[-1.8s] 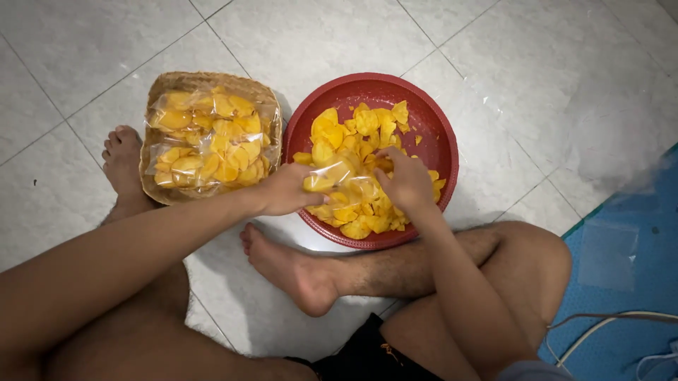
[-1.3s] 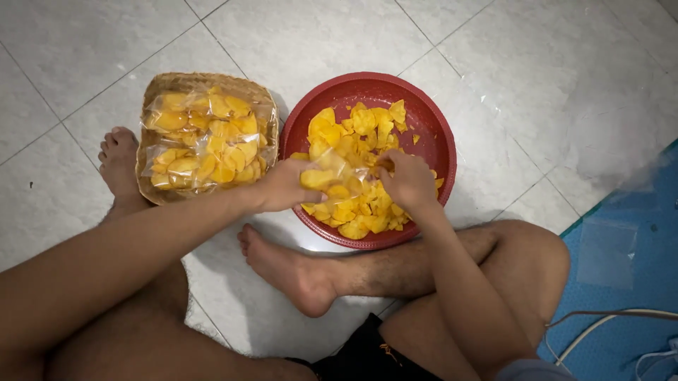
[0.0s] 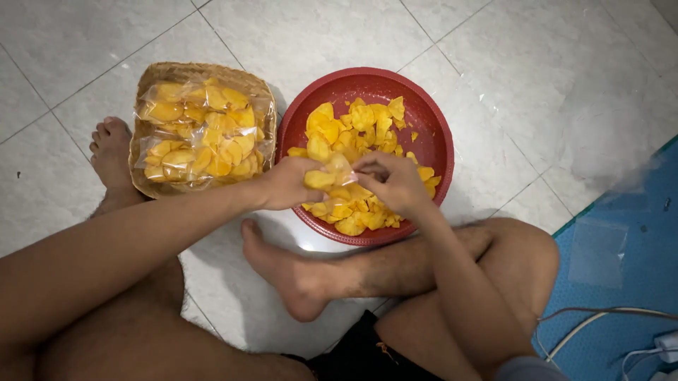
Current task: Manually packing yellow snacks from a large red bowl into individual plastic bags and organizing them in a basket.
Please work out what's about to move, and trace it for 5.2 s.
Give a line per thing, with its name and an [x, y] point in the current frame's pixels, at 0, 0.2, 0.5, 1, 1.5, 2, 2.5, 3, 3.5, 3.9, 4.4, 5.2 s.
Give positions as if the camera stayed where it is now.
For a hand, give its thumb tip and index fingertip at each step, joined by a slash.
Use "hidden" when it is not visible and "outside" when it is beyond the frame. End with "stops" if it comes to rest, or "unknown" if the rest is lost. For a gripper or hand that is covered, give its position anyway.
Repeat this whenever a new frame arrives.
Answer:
clear plastic bag of yellow chips: [333, 175] [333, 174] [335, 174] [331, 173] [329, 172] [337, 157] [337, 143] [335, 158] [339, 159] [333, 159] [341, 163] [357, 173]
left hand: [323, 196]/[327, 176] [324, 190]/[330, 175] [322, 196]/[331, 181] [325, 183]/[328, 166] [328, 186]/[328, 172] [332, 183]/[330, 161] [327, 173]/[324, 147] [328, 167]/[327, 154] [315, 137]/[324, 142] [311, 130]/[320, 148] [319, 140]/[329, 139] [330, 146]/[343, 143]
right hand: [359, 178]/[355, 169] [360, 178]/[354, 176] [356, 187]/[356, 183] [361, 181]/[354, 175] [349, 200]/[351, 180] [372, 166]/[375, 151] [385, 139]/[396, 121] [365, 153]/[364, 146] [378, 142]/[363, 140] [368, 151]/[359, 141] [377, 144]/[364, 131] [402, 152]/[393, 154]

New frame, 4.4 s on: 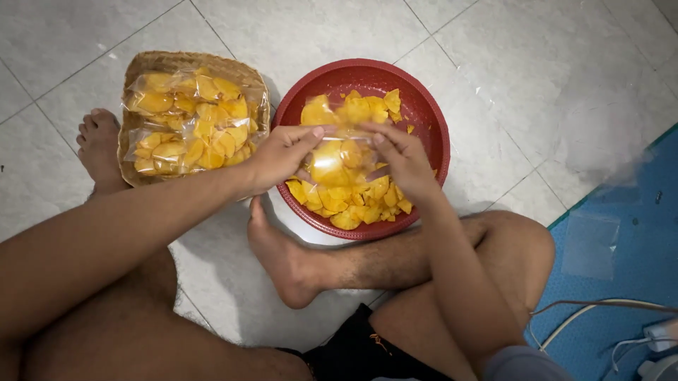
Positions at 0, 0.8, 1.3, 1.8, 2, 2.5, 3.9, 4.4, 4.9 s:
clear plastic bag of yellow chips: [338, 156] [355, 165] [344, 174] [343, 165] [344, 158] [337, 163] [332, 182] [326, 173] [210, 78]
left hand: [317, 132]/[326, 131] [328, 137]/[342, 134] [313, 139]/[324, 148] [326, 158]/[321, 145] [321, 149]/[320, 137] [310, 145]/[322, 134] [326, 148]/[320, 187] [325, 165]/[323, 151] [202, 69]/[192, 59]
right hand: [375, 136]/[361, 123] [400, 145]/[391, 146] [393, 155]/[382, 163] [374, 161]/[387, 158] [376, 149]/[378, 143] [367, 155]/[363, 173] [353, 184]/[348, 172] [350, 177]/[346, 168] [350, 174]/[350, 169]

